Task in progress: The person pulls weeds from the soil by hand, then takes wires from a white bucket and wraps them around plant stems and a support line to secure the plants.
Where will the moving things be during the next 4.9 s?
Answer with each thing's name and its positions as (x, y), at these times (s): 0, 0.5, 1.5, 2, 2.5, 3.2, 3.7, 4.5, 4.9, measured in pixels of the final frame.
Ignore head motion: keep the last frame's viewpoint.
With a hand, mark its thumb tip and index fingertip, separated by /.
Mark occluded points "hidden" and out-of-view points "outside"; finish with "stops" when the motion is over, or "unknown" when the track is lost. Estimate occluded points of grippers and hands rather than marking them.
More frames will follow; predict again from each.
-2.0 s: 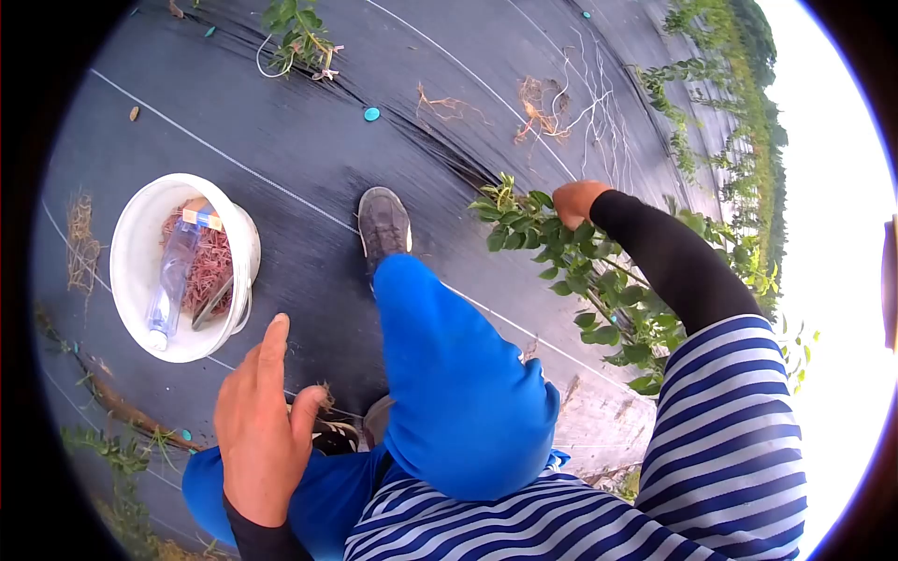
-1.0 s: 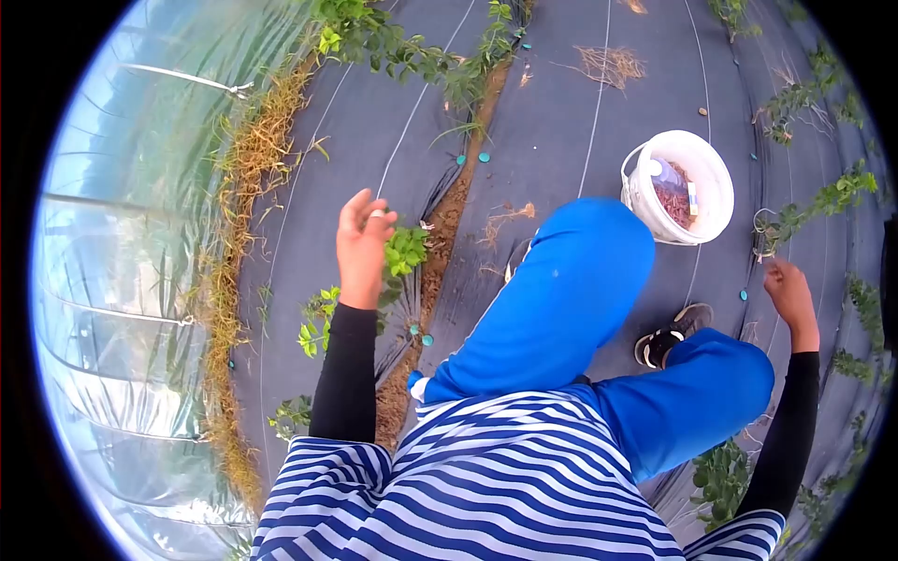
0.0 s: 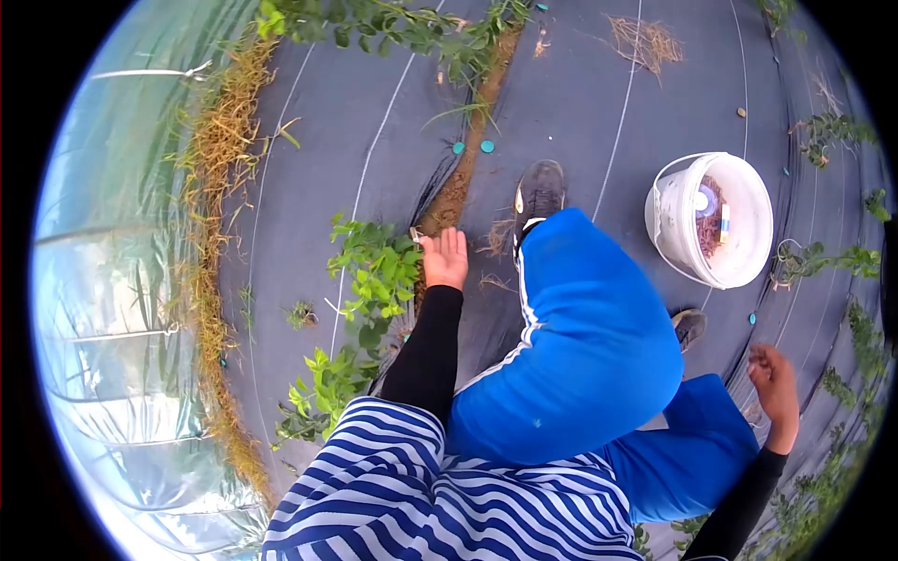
left hand: (418, 239)/(438, 232) (410, 233)/(420, 229) (422, 234)/(419, 229) (450, 228)/(439, 227) (426, 268)/(439, 271) (428, 259)/(429, 254) (431, 300)/(440, 289) (401, 265)/(404, 269) (395, 265)/(399, 267)
right hand: (757, 369)/(759, 348) (752, 357)/(752, 344) (759, 355)/(757, 343) (760, 351)/(758, 341) (763, 347)/(762, 330) (758, 362)/(758, 347) (763, 355)/(764, 338) (757, 371)/(759, 354) (757, 360)/(759, 343)

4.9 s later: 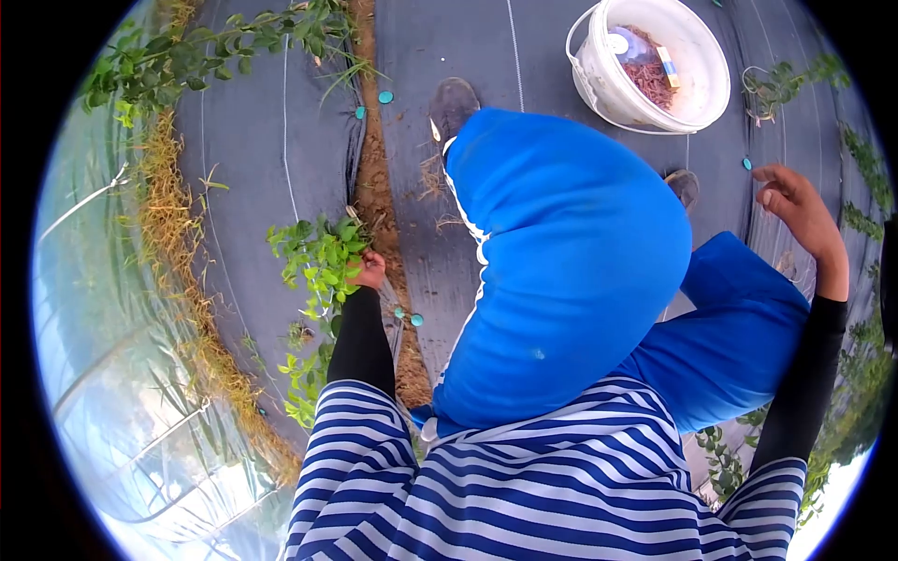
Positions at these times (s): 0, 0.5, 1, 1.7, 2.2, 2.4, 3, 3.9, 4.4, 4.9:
left hand: (353, 249)/(357, 249) (361, 256)/(364, 257) (347, 310)/(365, 295) (306, 280)/(302, 278) (333, 250)/(332, 241) (332, 254)/(331, 248) (341, 271)/(334, 265) (326, 257)/(317, 263) (313, 259)/(309, 269) (203, 249)/(214, 257)
right hand: (764, 198)/(759, 177) (764, 199)/(757, 181) (753, 177)/(742, 160) (790, 216)/(784, 211) (792, 229)/(784, 222) (790, 228)/(782, 219) (787, 233)/(784, 222) (780, 224)/(779, 212) (775, 231)/(771, 216) (808, 172)/(795, 132)

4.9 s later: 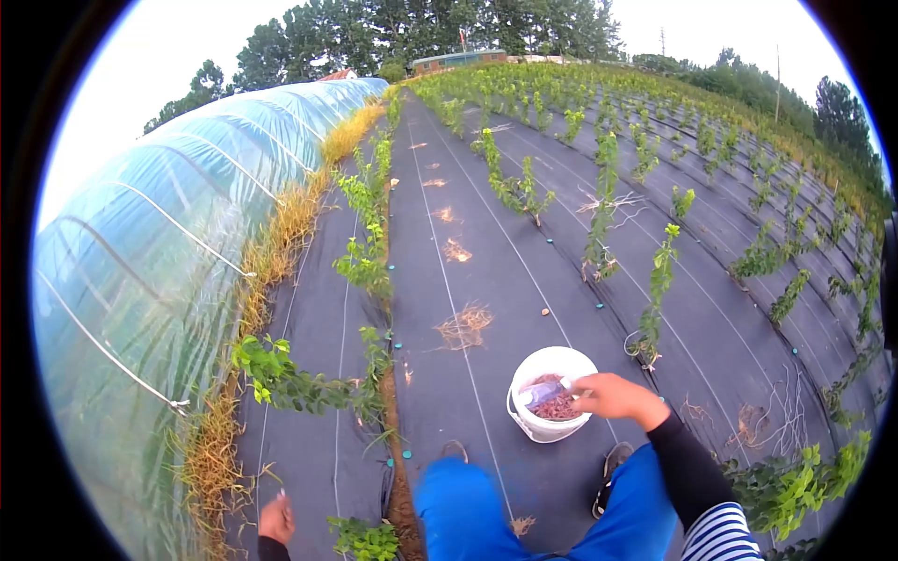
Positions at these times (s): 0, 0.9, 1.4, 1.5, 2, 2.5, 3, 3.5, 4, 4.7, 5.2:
white bent wire: outside outside outside outside outside outside outside (396, 560) (417, 555) outside (328, 553)
left hand: (283, 500)/(289, 508) (532, 403)/(537, 407) (561, 365)/(555, 356) (531, 349)/(526, 340) outside outside outside outside outside outside (322, 551)/(316, 553)
right hand: (578, 405)/(573, 394) (664, 322)/(638, 332) (659, 324)/(631, 336) (644, 325)/(617, 338) (556, 396)/(546, 407) (595, 414)/(593, 416) (570, 420)/(566, 419) (533, 456)/(525, 443) (553, 471)/(542, 453) (564, 465)/(552, 449) (555, 463)/(546, 450)

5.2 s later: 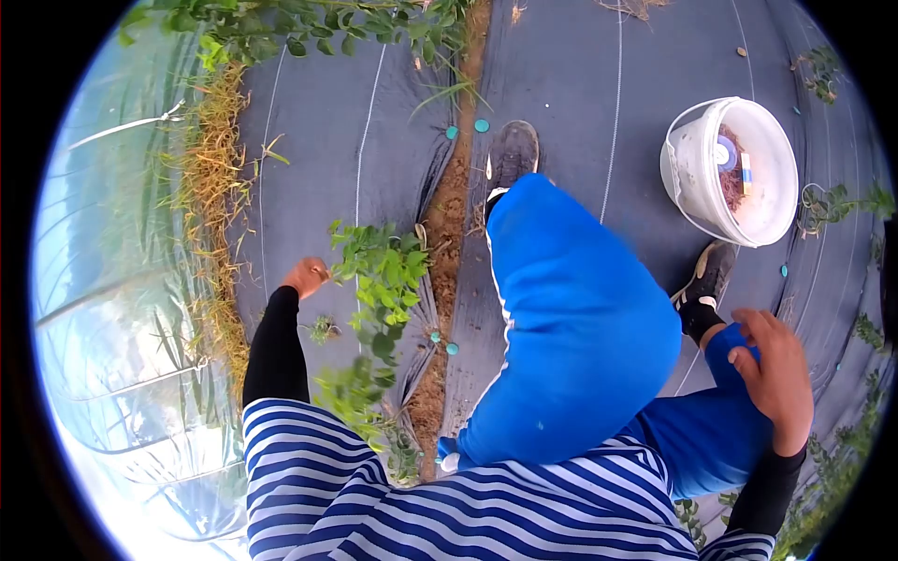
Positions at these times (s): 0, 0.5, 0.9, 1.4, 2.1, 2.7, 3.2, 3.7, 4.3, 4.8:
white bent wire: (334, 276) (325, 289) (320, 299) (313, 310) (309, 215) (343, 127) (224, 162) (216, 272) (224, 344) hidden
left hand: (327, 274)/(320, 277) (347, 276)/(346, 270) (362, 338)/(362, 334) (288, 314)/(289, 320) (229, 214)/(228, 216) (236, 70)/(231, 71) (139, 224)/(136, 232) (309, 351)/(301, 348) (305, 378)/(308, 376) (729, 555)/(732, 530)
right hand: (742, 355)/(744, 317) (726, 311)/(724, 279) (713, 301)/(711, 270) (720, 307)/(716, 272) (735, 339)/(737, 302) (732, 347)/(736, 314) (734, 364)/(747, 331) (736, 369)/(745, 334) (729, 360)/(740, 321) unknown

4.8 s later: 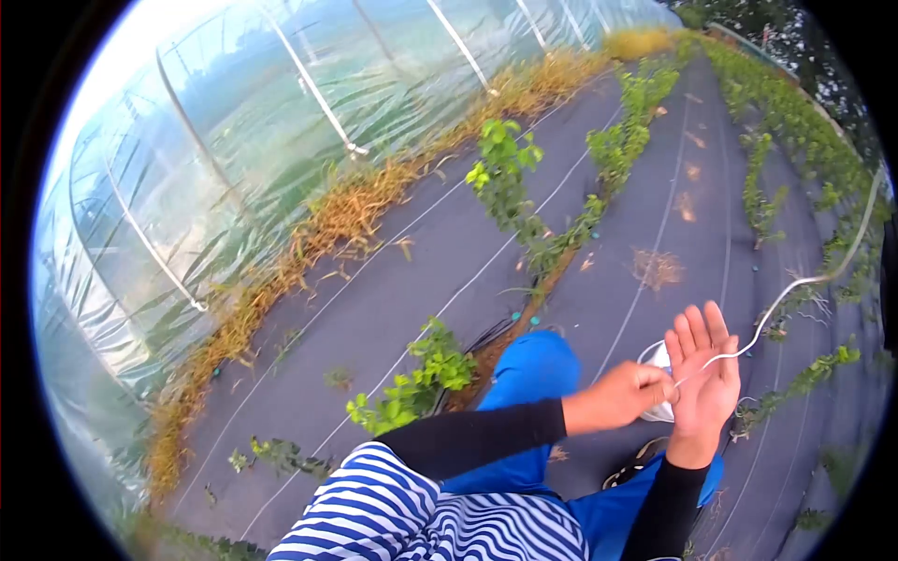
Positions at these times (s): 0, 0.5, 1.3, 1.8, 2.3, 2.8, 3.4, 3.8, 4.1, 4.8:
white bent wire: (789, 289) (840, 406) (811, 291) (717, 256) (689, 244) (651, 226) (660, 251) (653, 294) (668, 310) (724, 360)
left hand: (666, 388)/(664, 399) (689, 427)/(684, 432) (708, 373)/(709, 373) (711, 246)/(716, 242) (693, 238)/(700, 248) (646, 201)/(657, 207) (625, 196)/(641, 196) (599, 204)/(608, 215) (614, 232)/(599, 233) (640, 288)/(648, 290)
right hand: (739, 337)/(713, 309) (774, 412)/(758, 409) (777, 331)/(766, 324) (725, 342)/(713, 339) (689, 355)/(679, 358) (673, 361)/(669, 366) (686, 378)/(686, 381) (700, 406)/(703, 410) (724, 412)/(727, 417) (784, 442)/(791, 444)

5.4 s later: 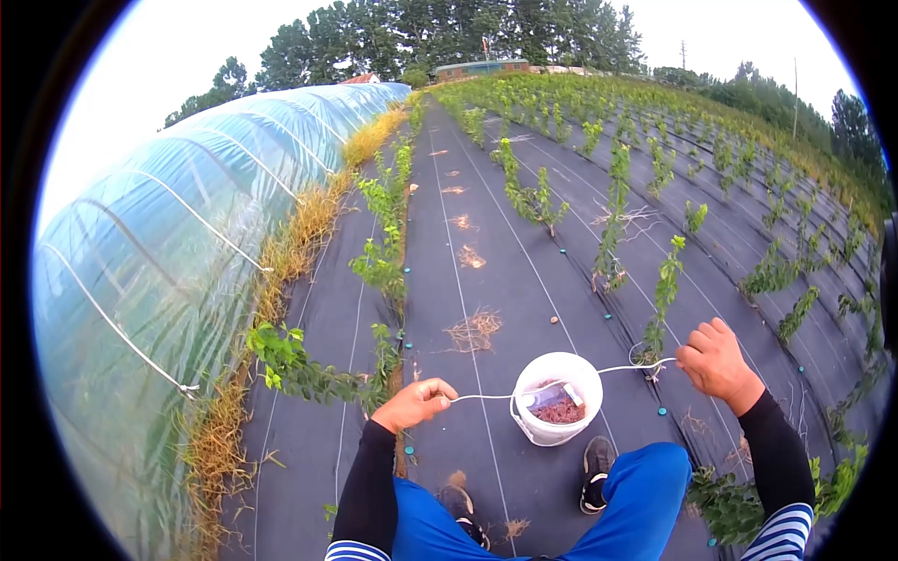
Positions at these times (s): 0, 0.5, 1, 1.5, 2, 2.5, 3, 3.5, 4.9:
white bent wire: (558, 383) (546, 378) (521, 389) (511, 390) (495, 387) (499, 337) (471, 363) (467, 377) hidden
left hand: (451, 404)/(456, 401) (426, 373)/(432, 374) (407, 370)/(406, 377) (402, 391)/(394, 394) (372, 388)/(366, 391) (353, 349)/(344, 337) (397, 352)/(411, 347) (381, 344)/(381, 338) (448, 395)/(450, 394)
right hand: (683, 365)/(689, 359) (668, 376)/(674, 371) (640, 409)/(639, 409) (613, 389)/(610, 390) (605, 384)/(607, 383) (590, 369)/(593, 367) (567, 392)/(568, 389) (551, 412)/(554, 405) (677, 408)/(671, 413)

